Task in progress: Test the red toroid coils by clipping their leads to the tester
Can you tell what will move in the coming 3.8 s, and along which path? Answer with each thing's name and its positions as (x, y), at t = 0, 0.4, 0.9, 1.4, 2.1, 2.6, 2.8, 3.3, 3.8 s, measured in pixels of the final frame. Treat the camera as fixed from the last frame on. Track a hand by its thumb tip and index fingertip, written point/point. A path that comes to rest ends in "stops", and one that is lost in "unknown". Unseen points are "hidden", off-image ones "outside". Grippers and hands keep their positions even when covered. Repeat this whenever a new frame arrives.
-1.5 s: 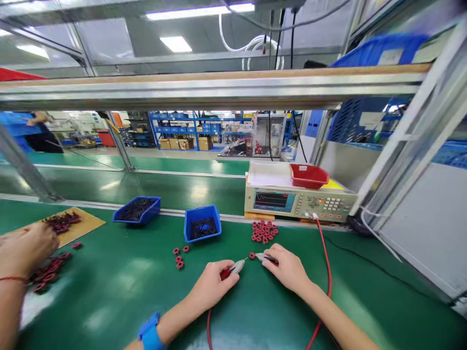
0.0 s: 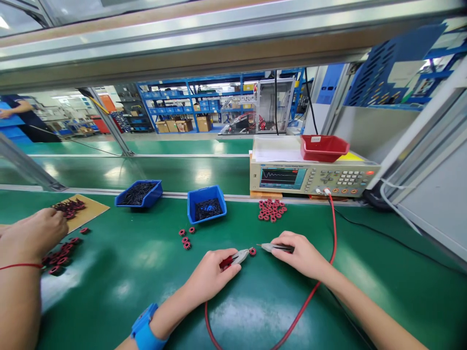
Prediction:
left hand: (240, 265)/(243, 264) (240, 268)/(238, 273) (239, 268)/(241, 272) (240, 269)/(242, 272) (241, 269)/(245, 266) stops
right hand: (274, 251)/(270, 250) (271, 255)/(268, 253) (270, 255)/(266, 254) (268, 253)/(265, 252) (269, 259)/(265, 258) (266, 253)/(265, 254) (268, 253)/(266, 254) (273, 251)/(270, 252) (272, 253)/(269, 255)

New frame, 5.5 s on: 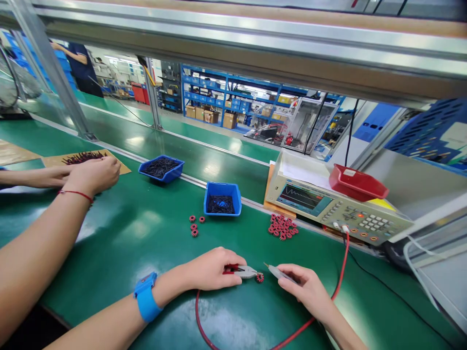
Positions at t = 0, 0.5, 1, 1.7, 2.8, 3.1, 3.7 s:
grey test clip with red lead: (244, 271) (244, 272) (244, 272) (244, 272) (243, 271) (243, 271) (225, 267)
grey test clip with black lead: (279, 273) (279, 274) (279, 272) (280, 272) (284, 279) (276, 283) (280, 275)
red toroid coil: (260, 277) (260, 278) (260, 278) (260, 278) (259, 276) (259, 275) (241, 263)
left hand: (242, 282)/(246, 280) (242, 283)/(247, 279) (242, 283)/(248, 279) (242, 282)/(247, 279) (244, 283)/(248, 278) (244, 282)/(249, 277) (222, 277)/(228, 270)
right hand: (278, 279)/(273, 274) (278, 280)/(273, 274) (279, 279)/(272, 269) (280, 279)/(273, 268) (284, 290)/(276, 279) (275, 292)/(270, 284) (278, 282)/(274, 275)

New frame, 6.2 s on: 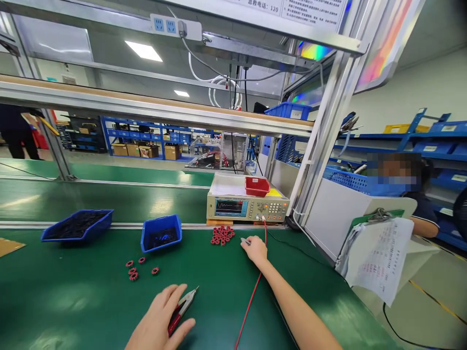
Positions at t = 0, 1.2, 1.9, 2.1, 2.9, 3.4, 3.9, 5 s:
grey test clip with red lead: hidden (189, 273) (201, 284) stops
grey test clip with black lead: (246, 242) (237, 268) (230, 271) (231, 268) (229, 282) (229, 282) (229, 278) (226, 275)
red toroid coil: hidden (222, 269) (214, 282) stops
right hand: (244, 244)/(247, 243) (236, 272)/(235, 269) (228, 276)/(226, 272) (229, 272)/(229, 273) (226, 285)/(228, 286) (226, 286)/(228, 287) (226, 280)/(229, 284) (223, 277)/(226, 282)

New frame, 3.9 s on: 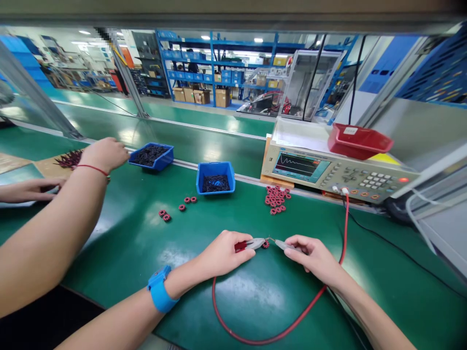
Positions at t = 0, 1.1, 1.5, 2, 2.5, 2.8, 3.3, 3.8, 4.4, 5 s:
grey test clip with red lead: (252, 244) (253, 244) (257, 246) (259, 248) (219, 240) (257, 243) (243, 225) (247, 227) (244, 227) (242, 228)
grey test clip with black lead: (286, 247) (284, 242) (293, 246) (285, 253) (293, 237) (292, 223) (276, 225) (273, 231) (273, 233) (276, 233)
red toroid coil: (266, 244) (265, 244) (264, 244) (264, 243) (215, 223) (185, 206) stops
red toroid coil: hidden hidden hidden hidden hidden hidden (260, 223) (257, 229) stops
left hand: (255, 251)/(257, 253) (253, 251)/(253, 255) (254, 251)/(254, 256) (253, 251)/(254, 256) (222, 242)/(225, 238) (249, 244)/(246, 247) (243, 234)/(244, 235) (243, 240)/(249, 233) (240, 237)/(243, 232) (238, 237)/(242, 233)
right hand: (283, 249)/(283, 252) (280, 246)/(280, 248) (288, 251)/(287, 250) (280, 256)/(279, 255) (286, 237)/(286, 240) (286, 223)/(288, 227) (274, 230)/(273, 229) (271, 237)/(271, 236) (271, 239)/(270, 238) (274, 238)/(273, 239)

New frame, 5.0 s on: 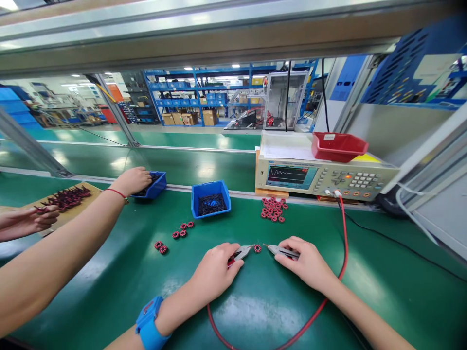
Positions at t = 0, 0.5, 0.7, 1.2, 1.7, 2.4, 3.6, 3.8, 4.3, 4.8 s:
grey test clip with red lead: (242, 253) (234, 244) (223, 237) stops
grey test clip with black lead: (279, 251) (302, 242) (310, 250) stops
red toroid coil: (257, 249) (257, 249) (257, 249) (251, 250) (246, 250) (238, 245) (243, 245) (242, 246) (246, 253) (249, 256)
left hand: (242, 260)/(245, 254) (233, 250)/(234, 246) (232, 241)/(231, 232) (249, 253)/(247, 242) (249, 253)/(242, 243) (245, 251)/(235, 241) (243, 246)/(238, 241) (244, 247)/(238, 242) (252, 255)/(244, 247) (252, 257)/(246, 248)
right hand: (279, 255)/(278, 256) (299, 244)/(301, 241) (276, 253)/(272, 244) (251, 256)/(249, 250) (254, 247)/(254, 252) (257, 244)/(257, 251) (255, 246)/(257, 253) (257, 243)/(258, 247) (258, 243)/(259, 251) (256, 245)/(256, 253)

